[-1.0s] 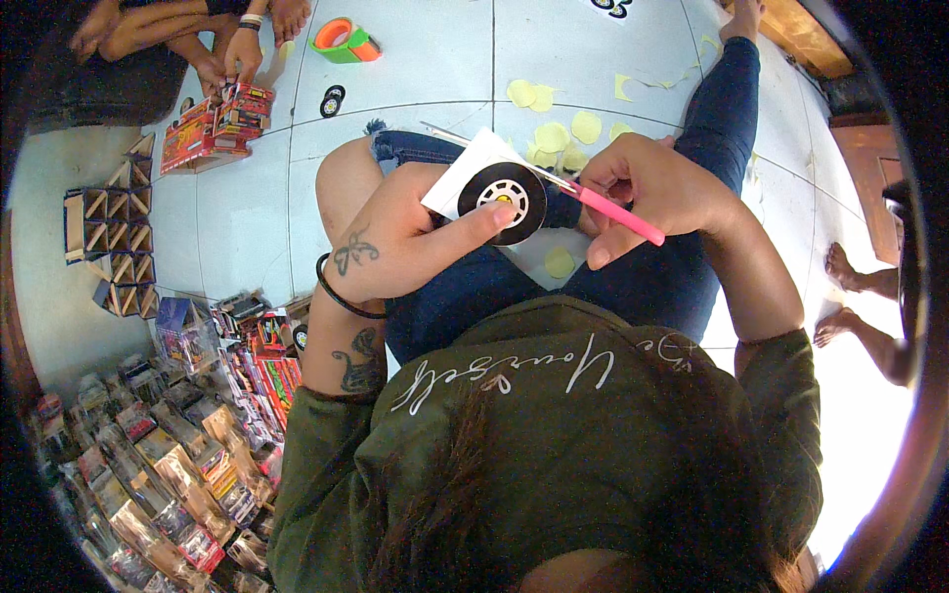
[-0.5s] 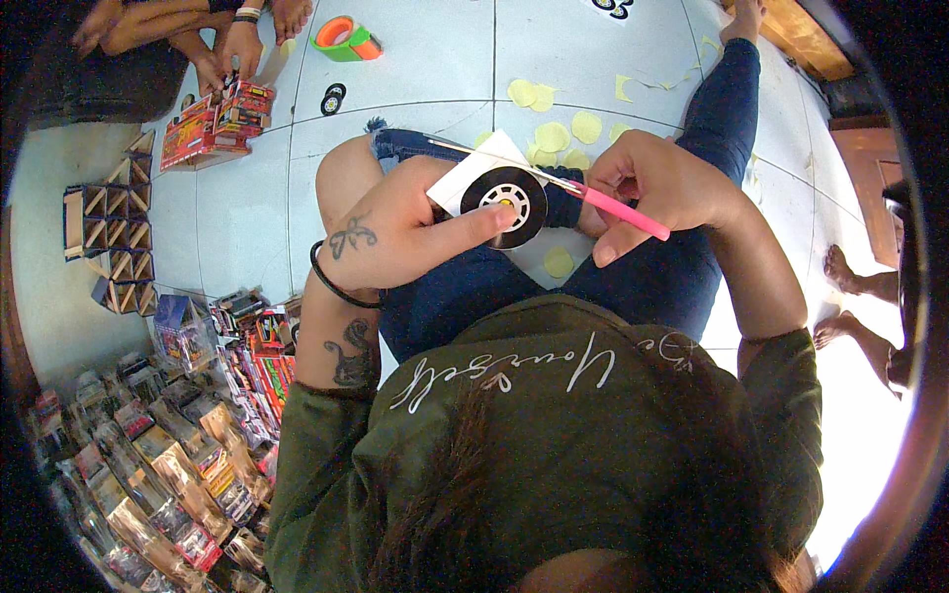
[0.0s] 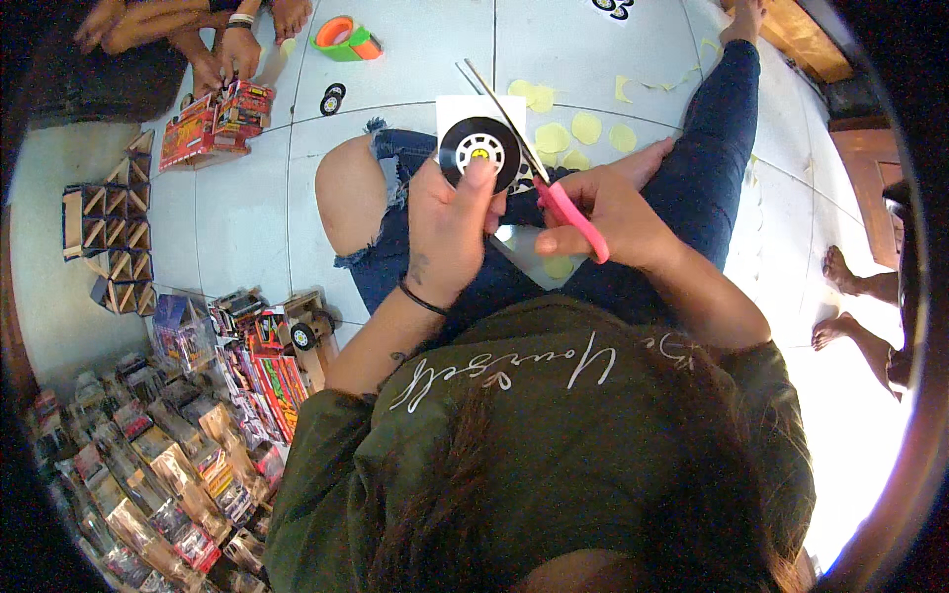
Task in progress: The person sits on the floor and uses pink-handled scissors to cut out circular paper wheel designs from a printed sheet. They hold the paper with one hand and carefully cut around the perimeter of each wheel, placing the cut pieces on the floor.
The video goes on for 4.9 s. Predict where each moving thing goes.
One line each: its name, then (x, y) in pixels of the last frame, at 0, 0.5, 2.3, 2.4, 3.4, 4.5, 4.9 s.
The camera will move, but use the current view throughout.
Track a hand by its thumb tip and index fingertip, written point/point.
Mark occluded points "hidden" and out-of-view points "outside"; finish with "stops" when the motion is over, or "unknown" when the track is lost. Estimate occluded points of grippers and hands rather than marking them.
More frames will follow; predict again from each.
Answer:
single paper wheel cutout: (479, 154) (476, 177) (484, 188) (484, 188) (480, 158) (479, 199) (483, 203)
left hand: (471, 140)/(501, 165) (494, 167)/(497, 205) (517, 190)/(495, 221) (517, 190)/(496, 222) (473, 137)/(493, 152) (519, 179)/(504, 184) (520, 192)/(516, 182)
right hand: (532, 248)/(563, 237) (524, 272)/(553, 252) (566, 267)/(611, 236) (565, 266)/(614, 236) (542, 251)/(589, 229) (559, 274)/(611, 241) (568, 270)/(616, 228)

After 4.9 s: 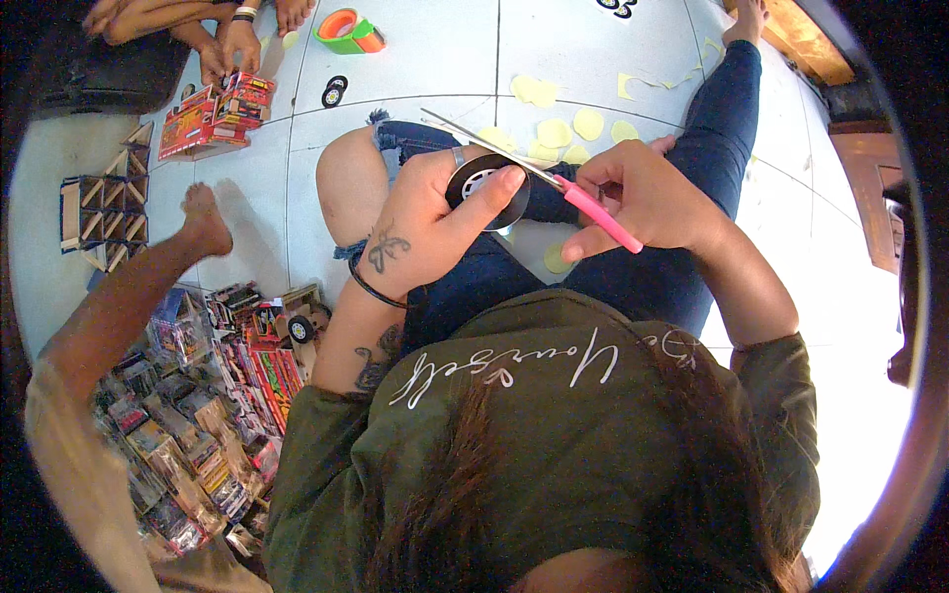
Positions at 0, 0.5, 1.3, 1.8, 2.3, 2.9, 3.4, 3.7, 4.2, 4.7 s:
pink-handled scissors: (555, 179) (567, 179) (635, 118) (661, 100) (657, 108) (666, 108) (684, 96) (669, 101) (666, 58) (600, 160)
single paper wheel cutout: (488, 190) (490, 183) (324, 107) (336, 109) stops
paper strip of printed wheels: (611, 4) (611, 4) (611, 4) (611, 4) outside outside (775, 2) (633, 23) (576, 142) (539, 161)
left hand: (525, 179)/(520, 169) (528, 171)/(520, 160) (328, 106)/(325, 105) (456, 67)/(454, 52) (601, 20)/outside (587, 7)/(579, 4) (612, 68)/(599, 51) (535, 106)/(534, 107) (578, 144)/(561, 145) (533, 108)/(535, 107)
right hand: (571, 260)/(620, 219) (573, 243)/(625, 214) (613, 129)/(614, 144) (634, 108)/(649, 105) (641, 119)/(636, 113) (654, 117)/(644, 110) (638, 110)/(649, 81) (617, 143)/(623, 90) (617, 131)/(615, 81) (586, 265)/(592, 226)

